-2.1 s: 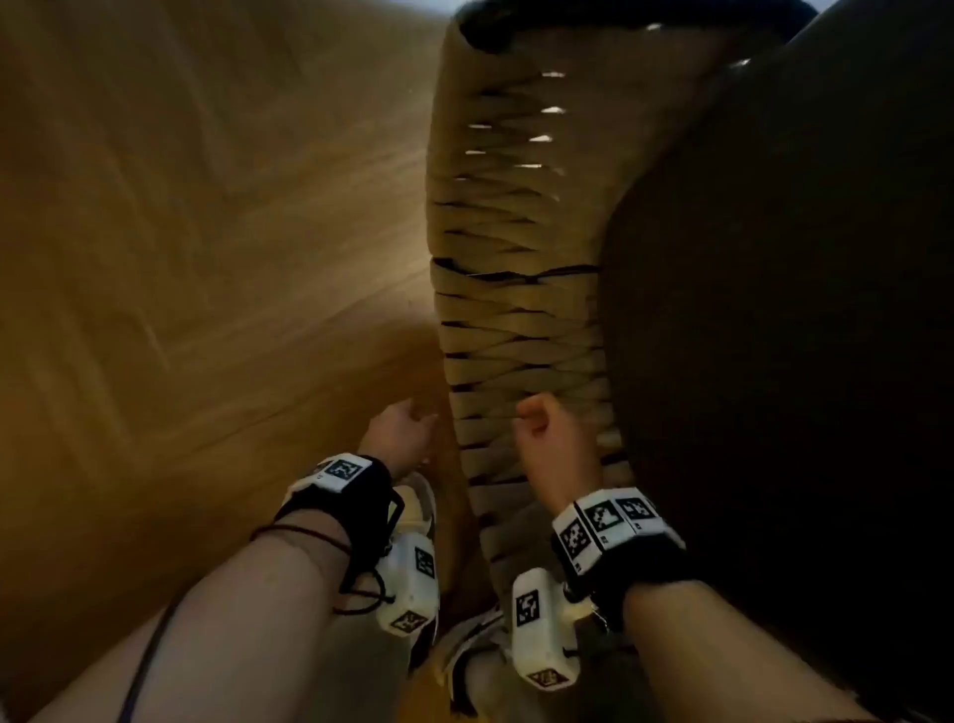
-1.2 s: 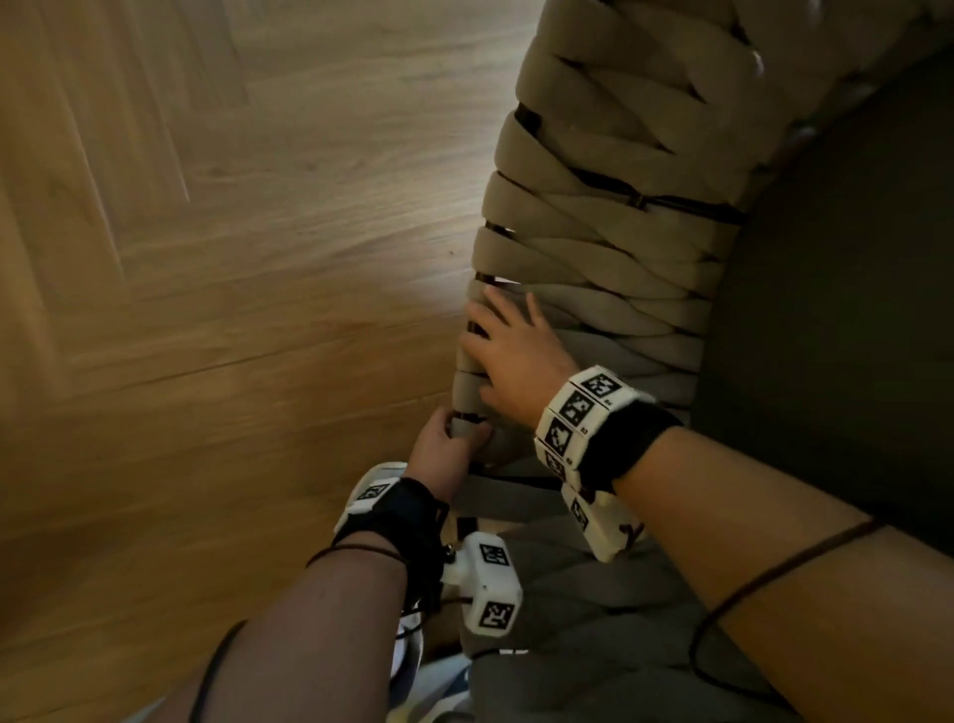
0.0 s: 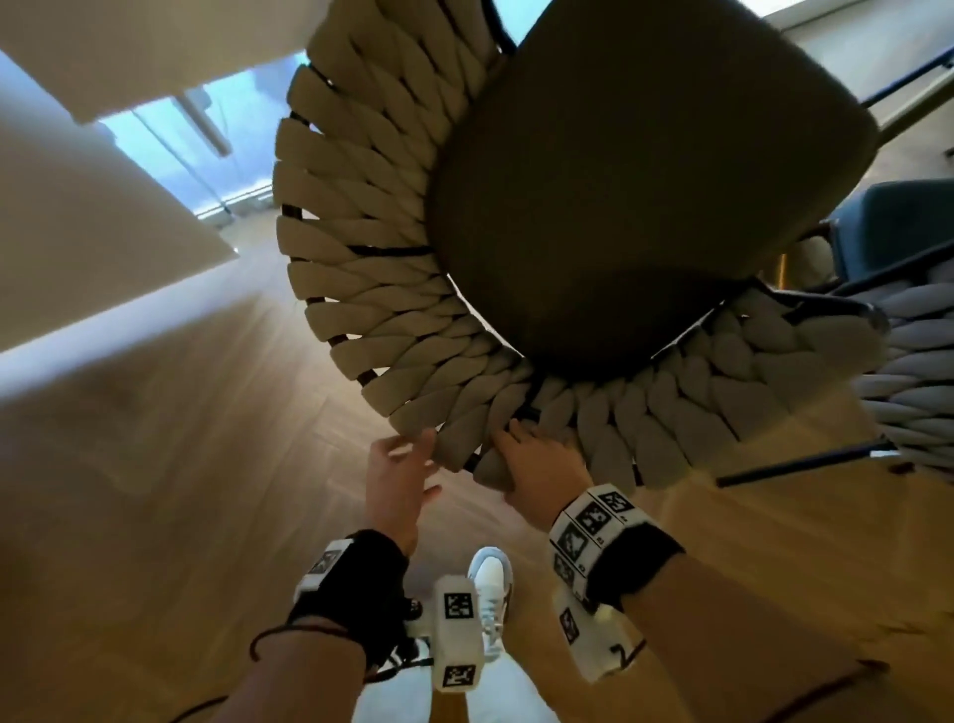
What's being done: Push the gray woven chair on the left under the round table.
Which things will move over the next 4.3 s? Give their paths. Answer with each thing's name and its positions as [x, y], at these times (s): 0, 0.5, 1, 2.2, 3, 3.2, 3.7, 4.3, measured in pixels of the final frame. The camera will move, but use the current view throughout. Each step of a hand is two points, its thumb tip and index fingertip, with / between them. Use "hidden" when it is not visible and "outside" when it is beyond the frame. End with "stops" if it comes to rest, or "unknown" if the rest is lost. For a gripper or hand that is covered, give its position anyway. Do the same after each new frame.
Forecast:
gray woven chair with dark gray seat: [619, 186] [661, 141] [696, 132] [642, 115] [634, 142] [638, 130] [655, 92] [656, 77]
left hand: [429, 427]/[415, 433] [467, 210]/[445, 211] [549, 116]/[529, 122] [480, 165]/[465, 168] [437, 72]/[396, 87] [437, 65]/[407, 75] outside/[430, 5] outside
right hand: [504, 488]/[493, 425] [591, 389]/[600, 351] [661, 287]/[664, 287] [615, 297]/[613, 299] [765, 261]/[769, 304] [768, 271]/[778, 316] [750, 227]/[764, 278] [736, 197]/[761, 241]

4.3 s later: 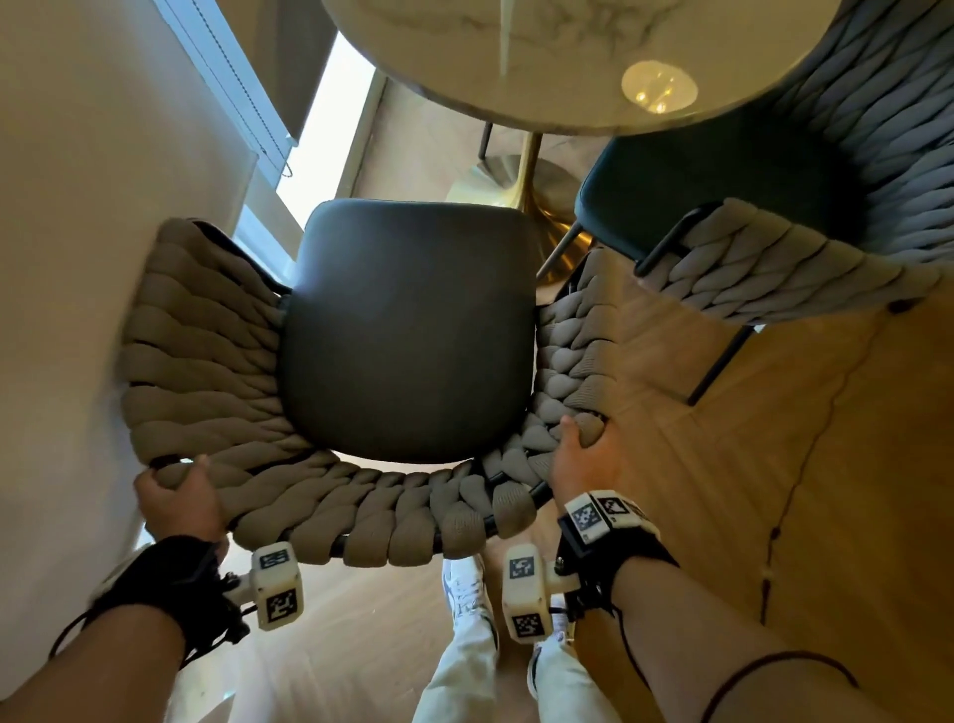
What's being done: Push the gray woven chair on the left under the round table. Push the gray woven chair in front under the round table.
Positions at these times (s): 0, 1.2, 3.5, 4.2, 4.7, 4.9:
gray woven chair with dark gray seat: [410, 335] [477, 310] [756, 159] stops
gray woven chair with teal seat: [730, 179] [730, 179] [730, 179] [730, 179] [749, 178] [760, 170]
left hand: [204, 455]/[176, 457] [288, 399]/[259, 404] [931, 262]/outside outside [951, 266]/[936, 305] outside
right hand: [572, 410]/[609, 401] [644, 395]/[673, 394] unknown

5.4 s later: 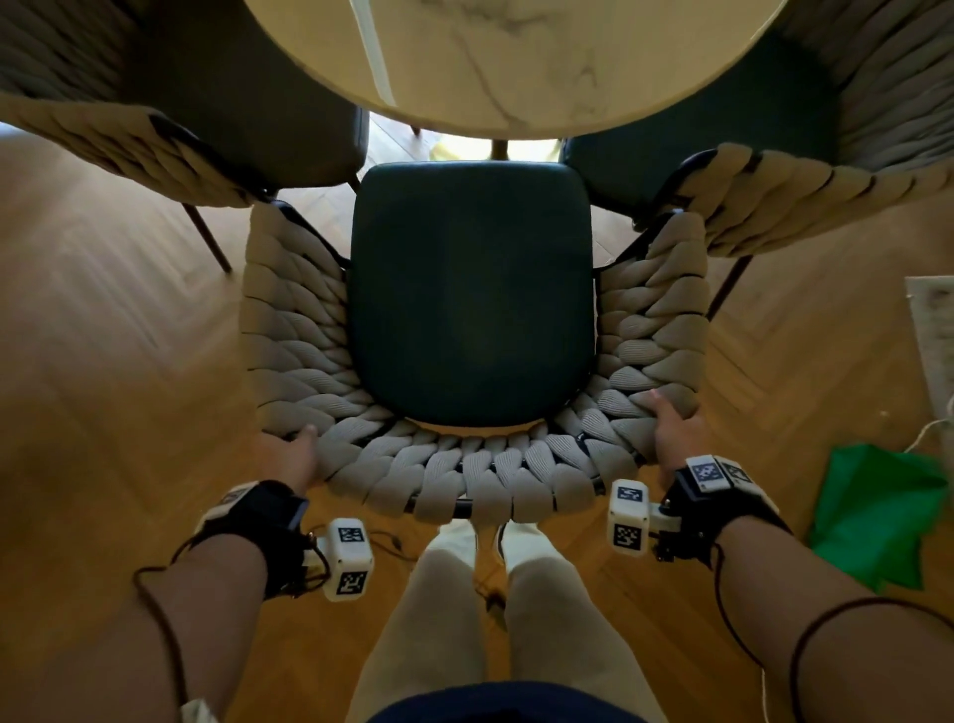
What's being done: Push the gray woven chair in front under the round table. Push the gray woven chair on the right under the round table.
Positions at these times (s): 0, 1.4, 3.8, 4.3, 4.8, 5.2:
gray woven chair with teal seat: [471, 298] [499, 318] [528, 333] stops
left hand: [311, 425]/[286, 433] [340, 425]/[319, 428] unknown
right hand: [642, 389]/[671, 401] [692, 435]/[712, 439] unknown

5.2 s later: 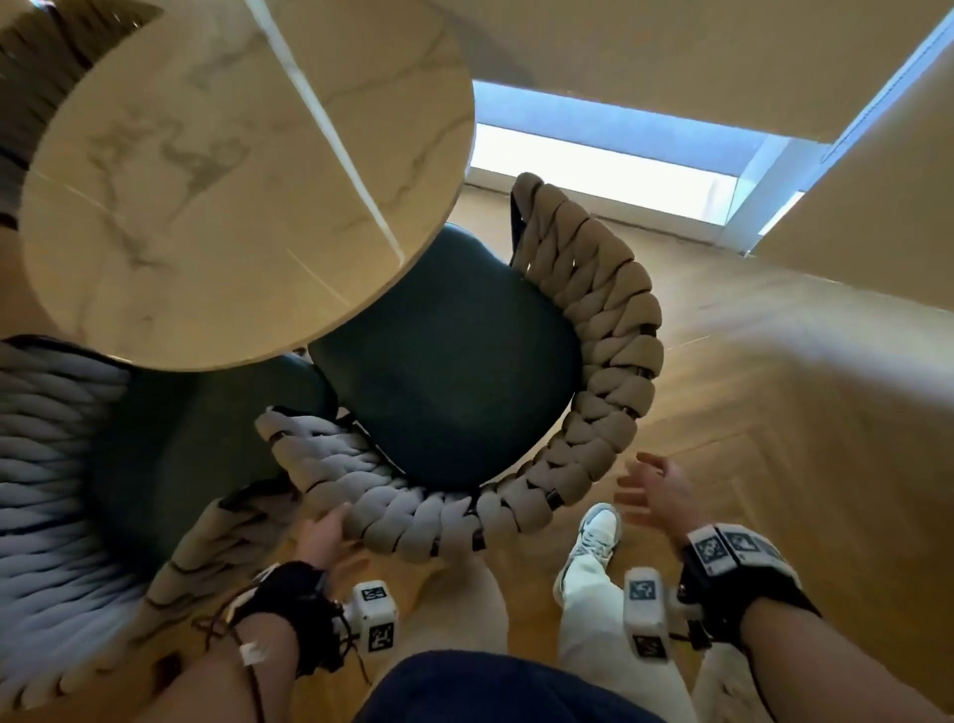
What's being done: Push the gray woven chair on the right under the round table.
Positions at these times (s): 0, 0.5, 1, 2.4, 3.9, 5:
gray woven chair with teal seat: [455, 361] [460, 358] [485, 334] [492, 288] [495, 295] [511, 300]
left hand: [350, 505]/[350, 508] [392, 515]/[373, 521] [442, 468]/[442, 480] [498, 378]/[504, 393] [492, 405]/[508, 415] [177, 690]/[200, 684]
right hand: [626, 463]/[631, 459] [637, 373]/[648, 382] [677, 304]/[694, 300] [667, 184]/[676, 178] [682, 183]/[687, 173] [244, 471]/[246, 481]

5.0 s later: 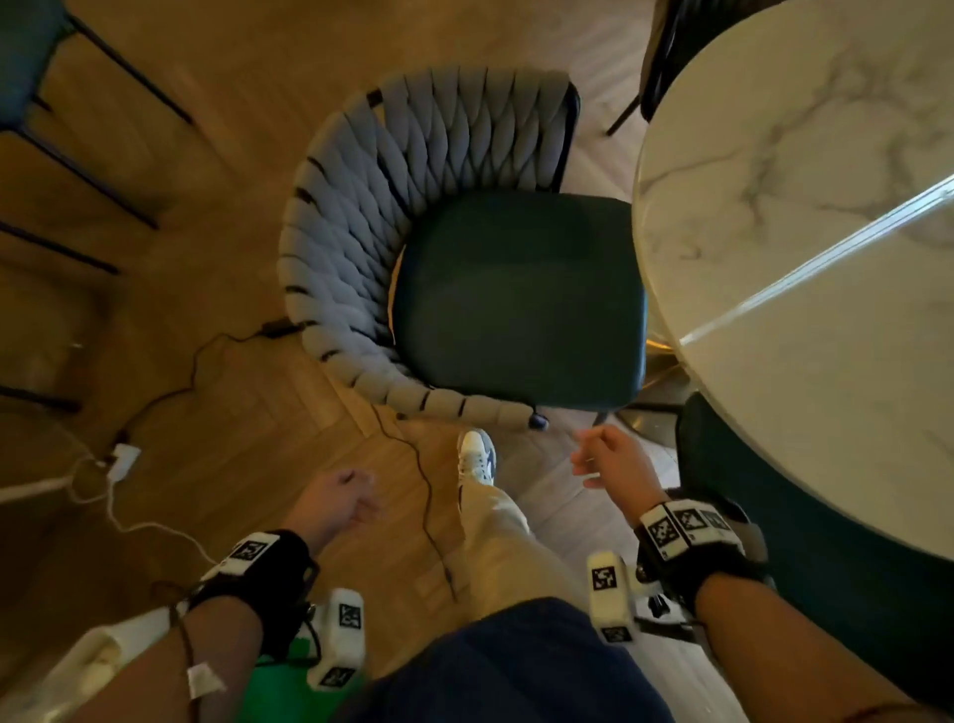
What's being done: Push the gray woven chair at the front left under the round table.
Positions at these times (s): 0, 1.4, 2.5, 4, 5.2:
gray woven chair with teal seat: [507, 298] [513, 287] [547, 314] [555, 313] [555, 309]
left hand: [375, 475]/[381, 487] [350, 158]/[349, 160] [393, 170]/[392, 181] [409, 163]/[405, 152] [403, 154]/[408, 156]
right hand: [584, 435]/[573, 439] [388, 371]/[418, 422] [434, 417]/[449, 466] [434, 398]/[447, 442] [436, 397]/[448, 451]

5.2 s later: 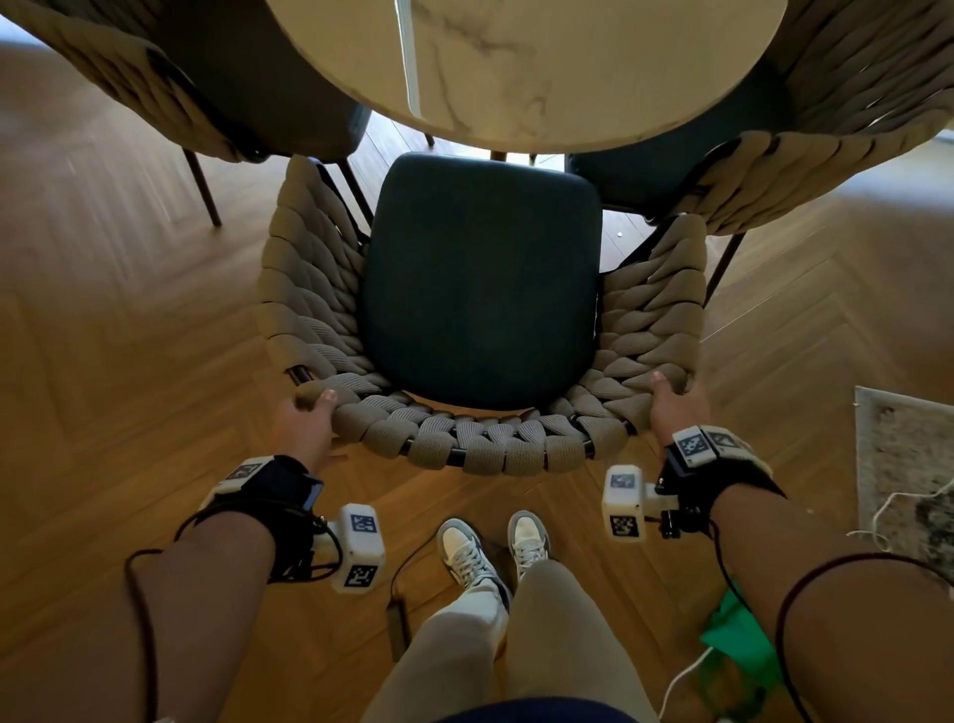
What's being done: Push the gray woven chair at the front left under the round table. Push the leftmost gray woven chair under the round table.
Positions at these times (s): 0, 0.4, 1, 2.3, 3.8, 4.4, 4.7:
gray woven chair with dark gray seat: [246, 78] [246, 78] [246, 78] [246, 78] [292, 54] stops

